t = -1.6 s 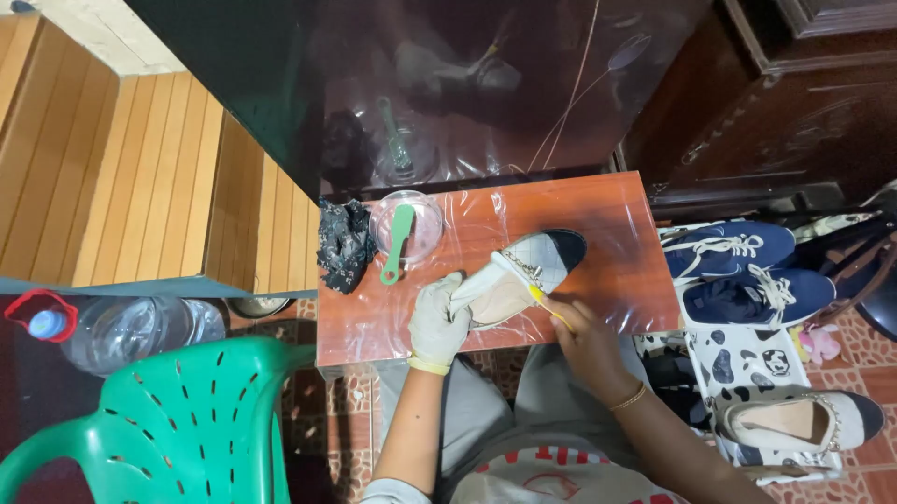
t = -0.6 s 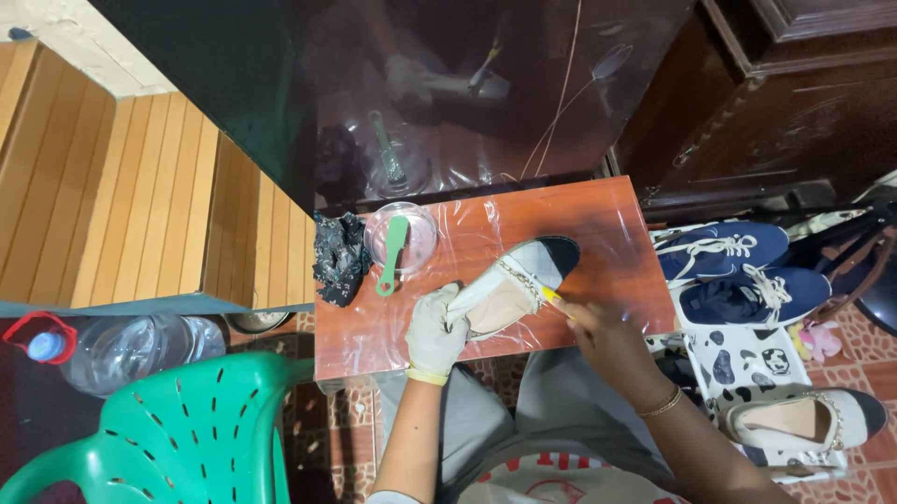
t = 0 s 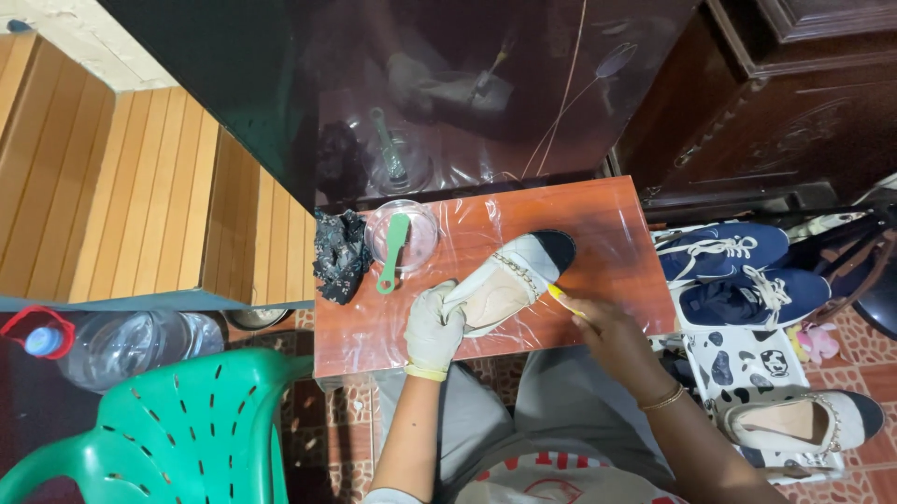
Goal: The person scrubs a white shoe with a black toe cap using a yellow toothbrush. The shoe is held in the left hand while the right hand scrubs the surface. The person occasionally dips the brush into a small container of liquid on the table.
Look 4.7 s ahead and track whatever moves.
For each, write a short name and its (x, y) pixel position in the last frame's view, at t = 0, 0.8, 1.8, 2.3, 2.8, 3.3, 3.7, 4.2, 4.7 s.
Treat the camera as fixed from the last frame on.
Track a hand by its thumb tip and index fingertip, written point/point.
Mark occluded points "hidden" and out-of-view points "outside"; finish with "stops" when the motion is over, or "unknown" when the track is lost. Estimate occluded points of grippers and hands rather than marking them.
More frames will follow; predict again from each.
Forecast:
white shoe with black toe cap: (509, 283) (505, 280) (490, 273) stops
yellow and white toothbrush: (555, 291) (572, 281) (533, 290) (507, 310) (525, 296) (545, 283) (553, 280) (538, 307) (515, 280)
left hand: (460, 307)/(453, 286) (498, 356)/(461, 286) (457, 296)/(452, 294) (455, 295)/(454, 293) (457, 299)/(457, 291) (449, 292)/(453, 291) (454, 297)/(455, 289) stops
right hand: (564, 318)/(557, 304) (581, 306)/(575, 280) (550, 321)/(543, 304) (532, 341)/(521, 327) (547, 324)/(542, 312) (564, 314)/(552, 295) (566, 309)/(565, 299) (554, 336)/(549, 327) (537, 310)/(531, 289)

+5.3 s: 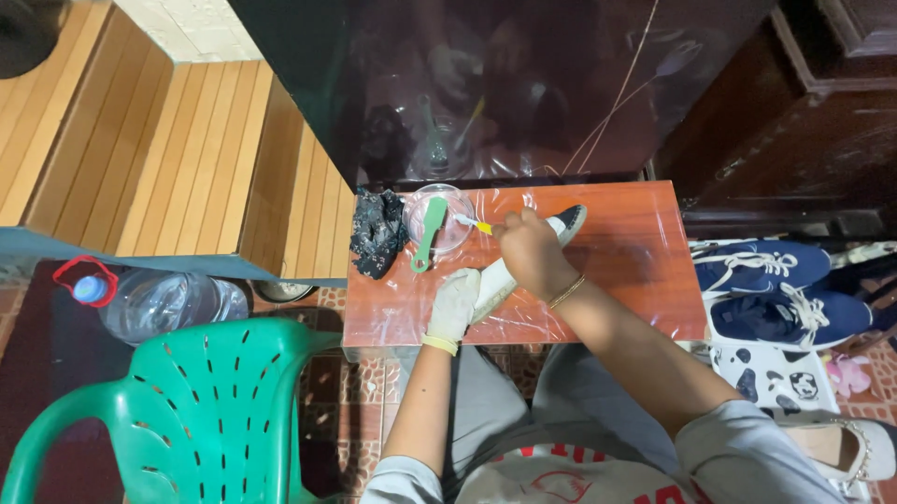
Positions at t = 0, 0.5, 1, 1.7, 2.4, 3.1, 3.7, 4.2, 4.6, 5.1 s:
white shoe with black toe cap: (505, 270) (508, 268) (514, 265) (518, 262) stops
yellow and white toothbrush: (484, 227) (494, 228) (500, 237) (536, 307) (539, 291) (541, 283) (556, 292) (545, 293) (535, 302) (534, 305)
right hand: (506, 241)/(500, 237) (518, 253)/(514, 241) (517, 253)/(516, 238) (558, 338)/(548, 325) (548, 315)/(544, 301) (557, 308)/(550, 291) (580, 305)/(560, 297) (570, 317)/(563, 297) (553, 321)/(549, 302) (550, 324)/(543, 309)

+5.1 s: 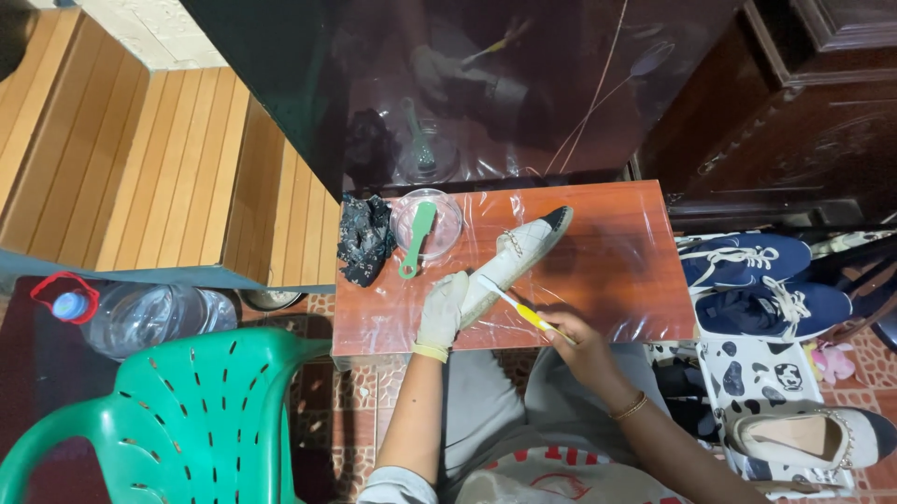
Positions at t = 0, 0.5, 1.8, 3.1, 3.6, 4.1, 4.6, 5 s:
yellow and white toothbrush: (526, 312) (536, 309) (510, 328) (517, 319) (501, 340) (535, 298) (527, 302) (523, 308)
left hand: (463, 281)/(466, 270) (463, 284)/(465, 273) (468, 297)/(470, 288) (460, 299)/(463, 277) (475, 309)/(464, 277) (465, 290)/(465, 276) (463, 280)/(467, 302) (463, 268)/(473, 281)
right hand: (542, 331)/(535, 316) (558, 328)/(552, 313) (536, 348)/(525, 335) (536, 341)/(528, 325) (525, 361)/(515, 347) (553, 318)/(548, 301) (551, 322)/(541, 305) (550, 329)/(538, 312)

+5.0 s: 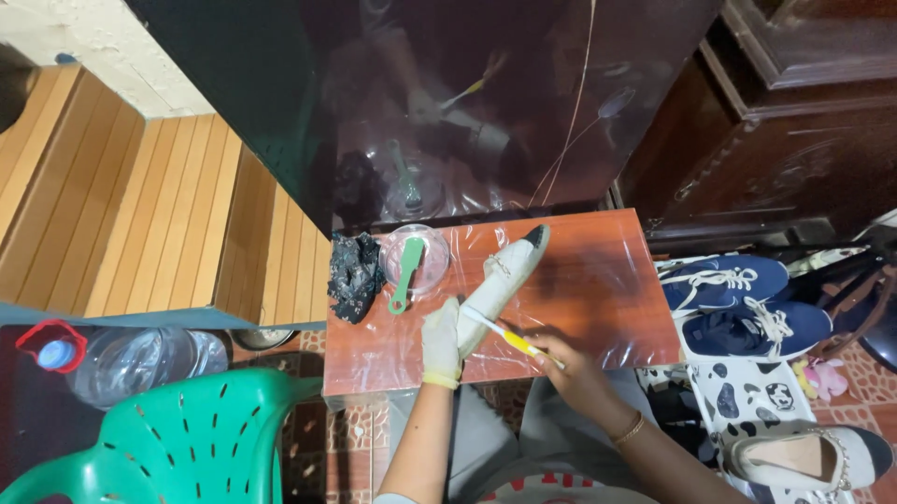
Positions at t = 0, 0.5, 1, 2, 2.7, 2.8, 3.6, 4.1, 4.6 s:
yellow and white toothbrush: (513, 337) (509, 342) (507, 290) (497, 359) (506, 341) (493, 356) (501, 351) (521, 336) (521, 340)
left hand: (453, 300)/(463, 313) (451, 305)/(455, 316) (452, 307)/(459, 308) (442, 303)/(451, 318) (416, 304)/(443, 322) (416, 302)/(451, 311) stops
right hand: (540, 357)/(528, 341) (533, 355)/(523, 340) (522, 302)/(519, 293) (523, 389)/(512, 378) (529, 367)/(519, 360) (517, 381)/(507, 376) (523, 374)/(515, 359) (540, 359)/(534, 346) (538, 355)/(533, 344)

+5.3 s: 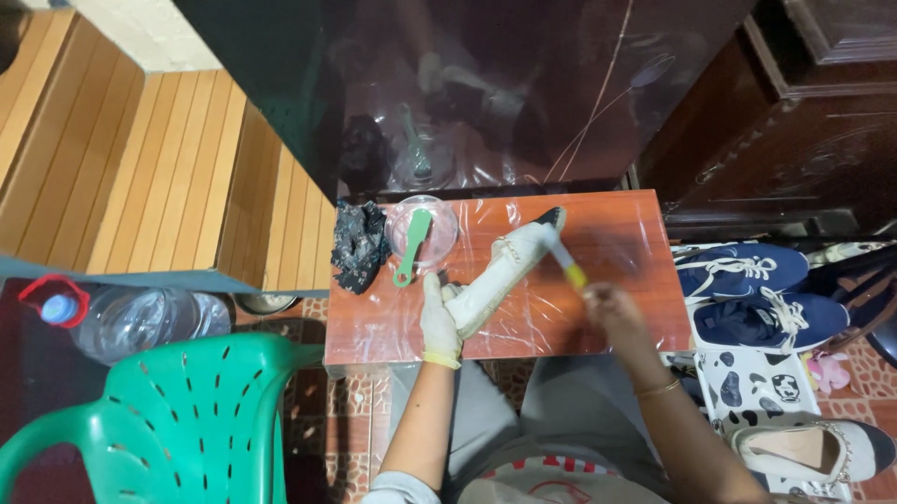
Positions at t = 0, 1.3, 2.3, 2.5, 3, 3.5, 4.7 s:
white shoe with black toe cap: (502, 270) (521, 291) (532, 277) stops
yellow and white toothbrush: (573, 274) (486, 233) (545, 305) (561, 284) (538, 311) (544, 310) (608, 267)
left hand: (437, 272)/(459, 290) (486, 301)/(486, 300) (497, 299)/(474, 262) (496, 300)/(472, 262) (489, 304)/(445, 272) (479, 306)/(453, 268) (485, 302)/(474, 271)
right hand: (590, 296)/(583, 288) (511, 249)/(501, 234) (567, 334)/(557, 306) (579, 318)/(579, 293) (560, 336)/(549, 312) (558, 334)/(558, 311) (619, 295)/(622, 279)

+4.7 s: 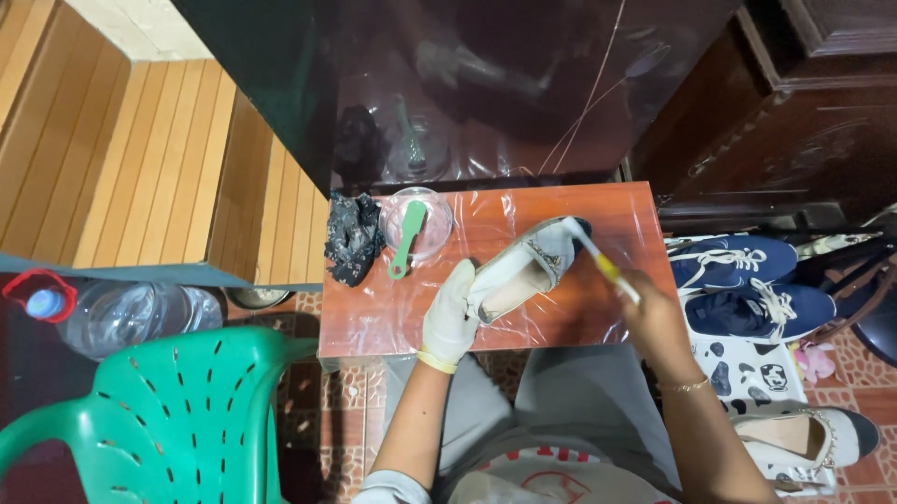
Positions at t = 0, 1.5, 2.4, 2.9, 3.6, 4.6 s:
white shoe with black toe cap: (524, 270) (528, 270) (528, 271) (528, 269) (529, 262) (516, 251)
yellow and white toothbrush: (604, 263) (595, 272) (583, 281) (588, 276) (583, 272) (562, 249)
left hand: (481, 298)/(470, 266) (473, 302)/(475, 273) (473, 299)/(474, 269) (479, 298)/(475, 268) (489, 297)/(468, 260) (490, 295)/(454, 252)
right hand: (615, 291)/(617, 275) (606, 298)/(607, 282) (592, 306)/(595, 289) (605, 298)/(603, 282) (597, 288)/(590, 271) (578, 261)/(572, 247)

